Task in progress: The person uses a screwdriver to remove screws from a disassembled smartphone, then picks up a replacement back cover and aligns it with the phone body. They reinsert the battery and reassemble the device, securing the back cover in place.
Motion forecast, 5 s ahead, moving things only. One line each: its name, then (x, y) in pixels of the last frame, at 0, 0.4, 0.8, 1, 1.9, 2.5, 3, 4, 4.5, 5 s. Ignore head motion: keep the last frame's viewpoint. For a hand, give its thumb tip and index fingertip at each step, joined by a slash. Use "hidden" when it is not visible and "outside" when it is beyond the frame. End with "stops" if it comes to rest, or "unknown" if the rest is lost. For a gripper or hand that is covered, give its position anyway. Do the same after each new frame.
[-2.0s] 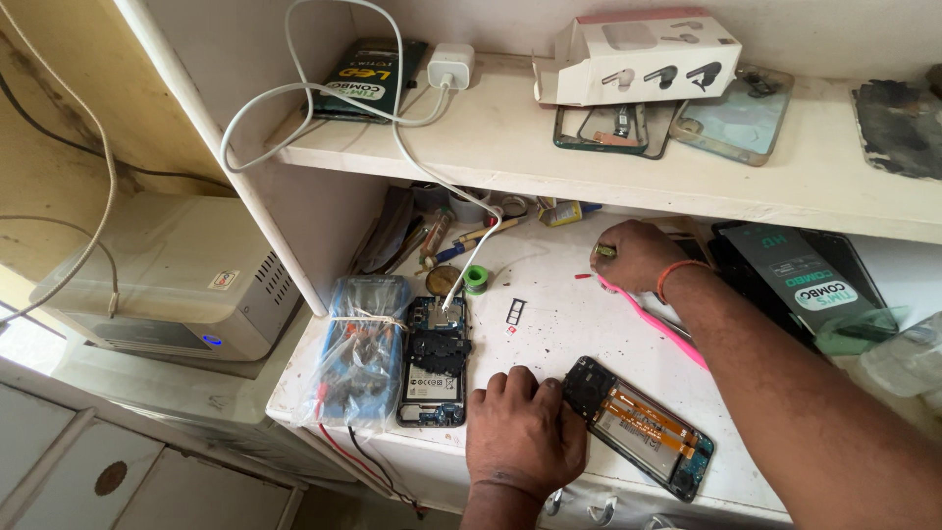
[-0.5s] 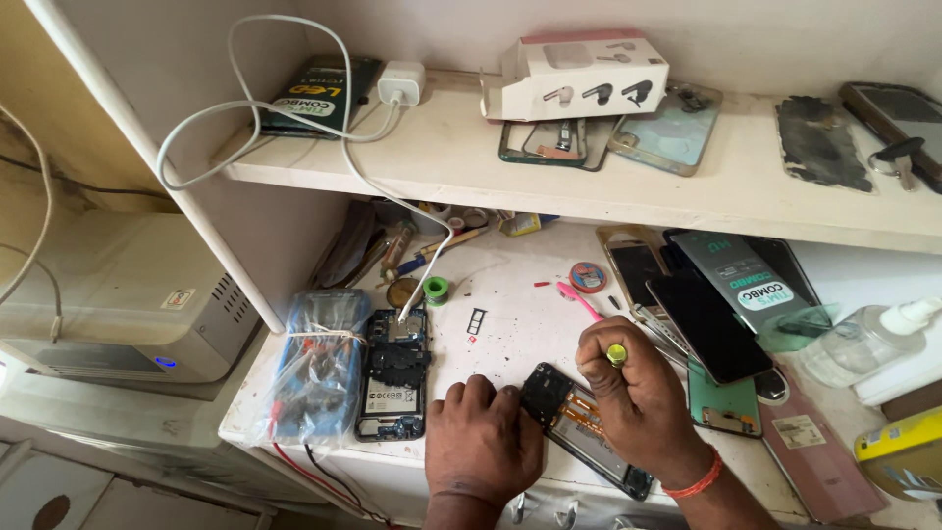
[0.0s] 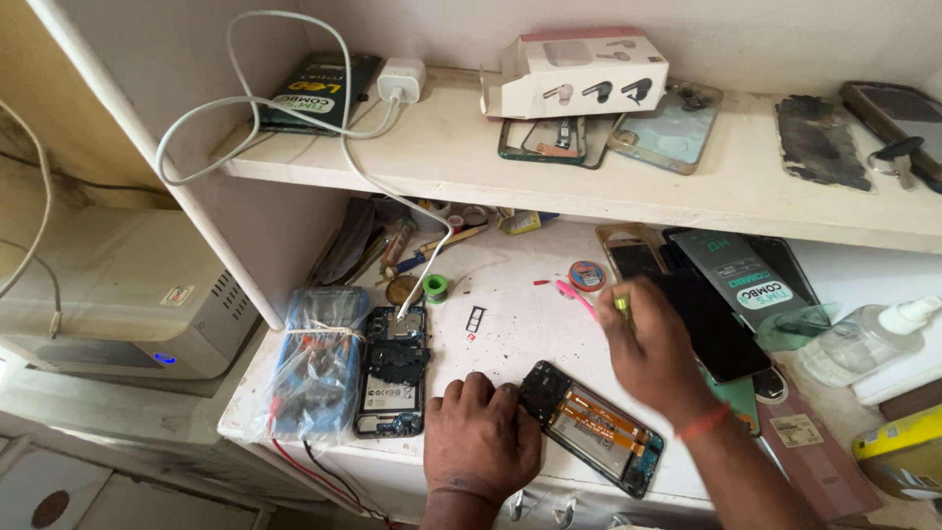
yellow-green precision screwdriver: (621, 305) (577, 265) (623, 261) (639, 326) (644, 310) (604, 293) (602, 300) (579, 267) (589, 271) (578, 285)
pink toothbrush: (583, 303) (583, 303) (583, 303) (589, 327) (616, 304) (621, 334) (625, 356) stops
right hand: (604, 306)/(605, 309) (572, 273)/(574, 268) (603, 271)/(616, 275) (618, 341)/(634, 317) (632, 318)/(636, 305) (601, 302)/(582, 282) (598, 304)/(599, 301) (574, 275)/(580, 272) (578, 287)/(583, 282) (582, 288)/(582, 285)

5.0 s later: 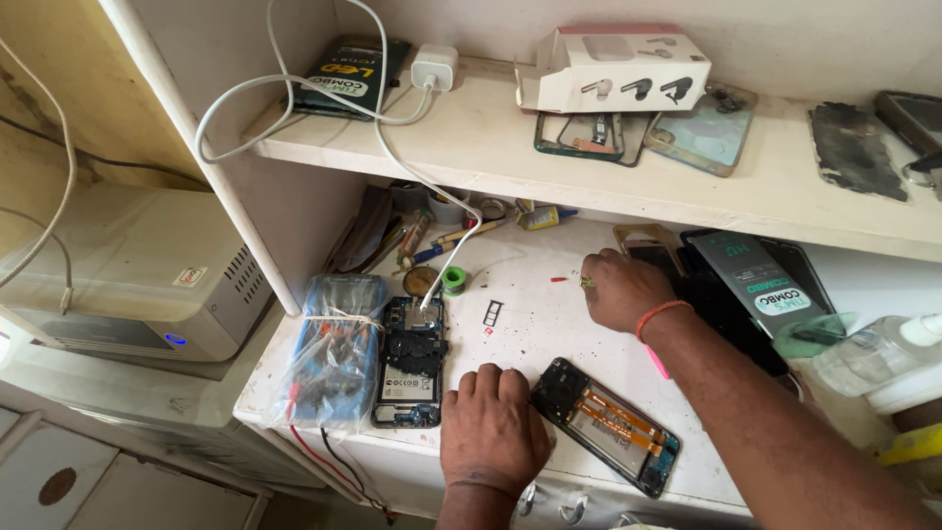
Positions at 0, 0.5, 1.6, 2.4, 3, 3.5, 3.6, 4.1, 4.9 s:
yellow-green precision screwdriver: (589, 284) (572, 364) (562, 370) (558, 367) (553, 366) (594, 331) (599, 344) (576, 357) (570, 357)
right hand: (593, 287)/(593, 284) (553, 375)/(557, 370) (553, 385)/(540, 383) (543, 389)/(539, 384) (540, 387)/(538, 382) (637, 296)/(598, 326) (619, 321)/(604, 330) (564, 351)/(583, 316) (560, 355)/(575, 319)

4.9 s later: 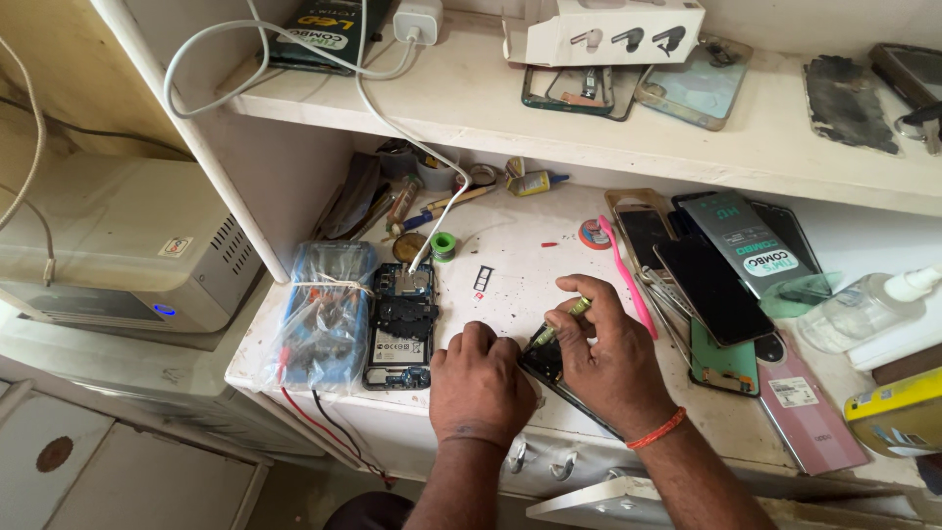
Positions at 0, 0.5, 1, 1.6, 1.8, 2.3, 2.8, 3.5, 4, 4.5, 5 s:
yellow-green precision screwdriver: (561, 321) (553, 323) (546, 320) (537, 323) (525, 329) (540, 323) (547, 316) (536, 329) (650, 358) (634, 357) (633, 352)
left hand: (509, 367)/(512, 358) (511, 366)/(515, 353) (511, 367)/(510, 362) (508, 362)/(507, 360) (509, 361)/(505, 362) (512, 358)/(506, 359) (508, 367)/(508, 359) (505, 363)/(505, 360) (503, 366)/(503, 359) (512, 372)/(520, 337) (510, 376)/(518, 336)
right hand: (550, 319)/(566, 283) (540, 325)/(547, 269) (524, 333)/(528, 282) (510, 335)/(514, 278) (514, 335)/(501, 276) (517, 342)/(519, 272) (522, 335)/(524, 274) (523, 335)/(514, 292) (640, 365)/(648, 353) (644, 385)/(629, 366) (641, 386)/(624, 367)

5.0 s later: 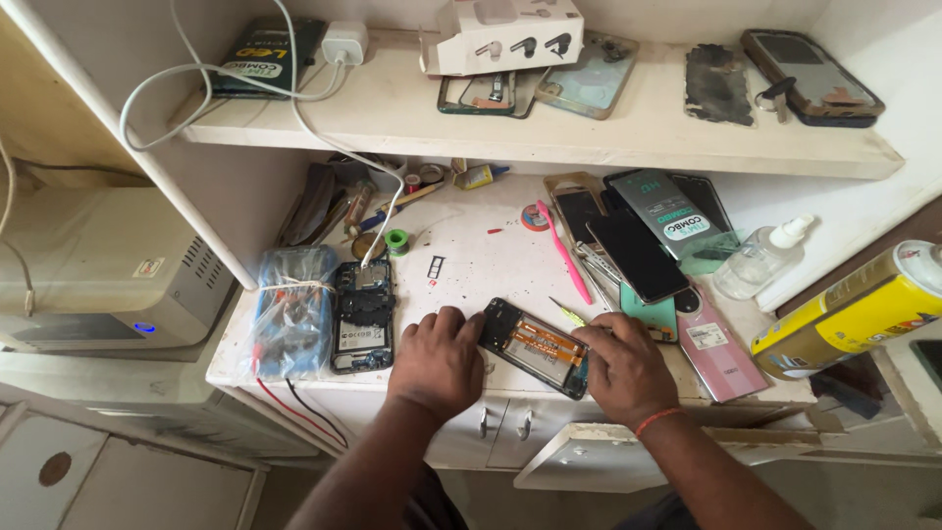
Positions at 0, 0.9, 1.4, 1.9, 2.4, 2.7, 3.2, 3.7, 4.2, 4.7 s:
phone frame with orange flex cable: (536, 347) (536, 347) (536, 347) (536, 347) (536, 347) (536, 347) (530, 347) (552, 337) (544, 303) (515, 321)
left hand: (475, 353)/(479, 317) (469, 358)/(472, 320) (475, 354)/(477, 319) (472, 334)/(475, 314) (479, 344)/(479, 327) (481, 346)/(478, 327) (480, 348)/(477, 329) (478, 335)/(474, 312) (499, 316)/(506, 316) (489, 316)/(498, 321)
right hand: (593, 349)/(577, 333) (590, 353)/(574, 331) (598, 351)/(581, 331) (608, 347)/(590, 327) (609, 397)/(584, 368) (597, 384)/(582, 360) (543, 383)/(543, 350) (588, 379)/(586, 343) (592, 328)/(575, 332) (675, 333)/(681, 331)

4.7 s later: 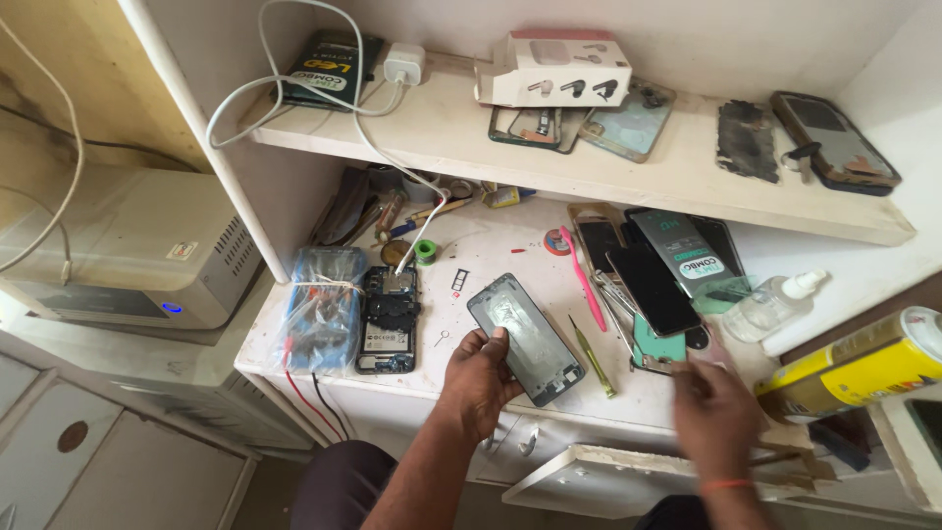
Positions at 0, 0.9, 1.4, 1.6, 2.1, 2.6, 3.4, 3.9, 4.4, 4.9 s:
phone frame with orange flex cable: (525, 339) (528, 348) (528, 347) (527, 348) (475, 361) (473, 362) (535, 361) (535, 360) (545, 351) (541, 348)
replacement phone screen with green backing: (658, 340) (677, 321) (717, 366) (714, 377) (692, 392) (687, 399) (622, 373) (564, 356) (571, 344) (583, 335)
left hand: (500, 331)/(508, 337) (515, 347)/(510, 338) (517, 352)/(512, 336) (508, 348)/(511, 338) (479, 337)/(509, 331) (466, 332)/(512, 332) (516, 339)/(515, 341) (526, 342)/(524, 343) (517, 337)/(531, 337) (512, 329)/(532, 337)
right hand: (678, 367)/(683, 365) (706, 349)/(696, 351) (765, 402)/(729, 390) (745, 423)/(723, 393) (697, 449)/(691, 372) (723, 418)/(663, 378) (616, 395)/(604, 379) (557, 380)/(558, 369) (577, 357)/(570, 360) (600, 338)/(585, 335)

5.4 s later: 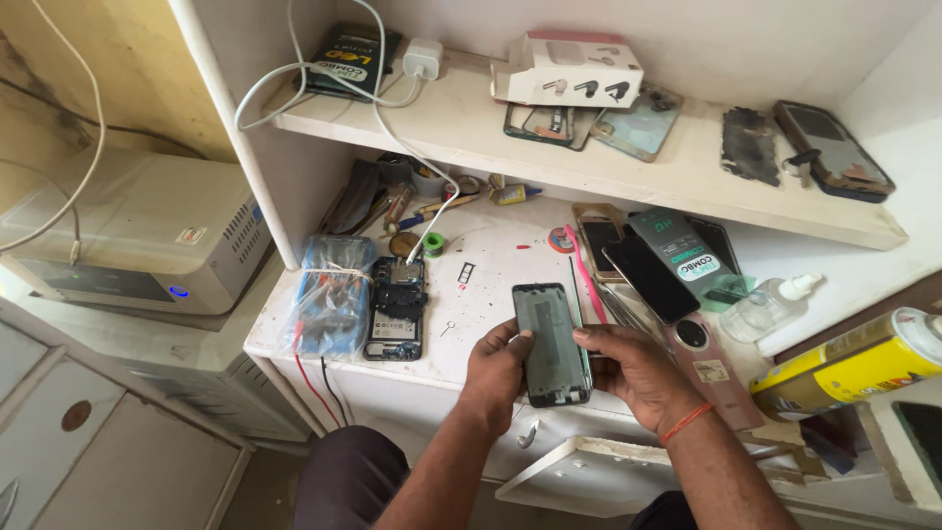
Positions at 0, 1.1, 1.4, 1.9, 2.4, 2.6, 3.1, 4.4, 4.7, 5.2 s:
replacement phone screen with green backing: (580, 321) (554, 322) (547, 325) (548, 325) (560, 331) (559, 327) (559, 328) (560, 319) stops
left hand: (529, 334)/(541, 323) (562, 372)/(522, 309) (563, 368)/(520, 310) (562, 373)/(519, 312) (532, 348)/(525, 303) (534, 347)/(525, 304) (544, 343)/(525, 305) (540, 337)/(523, 303) stops
right hand: (584, 336)/(573, 339) (556, 337)/(551, 336) (549, 342)/(547, 339) (550, 344)/(548, 341) (559, 349)/(559, 345) (560, 343)/(557, 344) (556, 347)/(558, 347) (562, 336)/(561, 337) (566, 332)/(563, 337) (560, 337)/(561, 341)

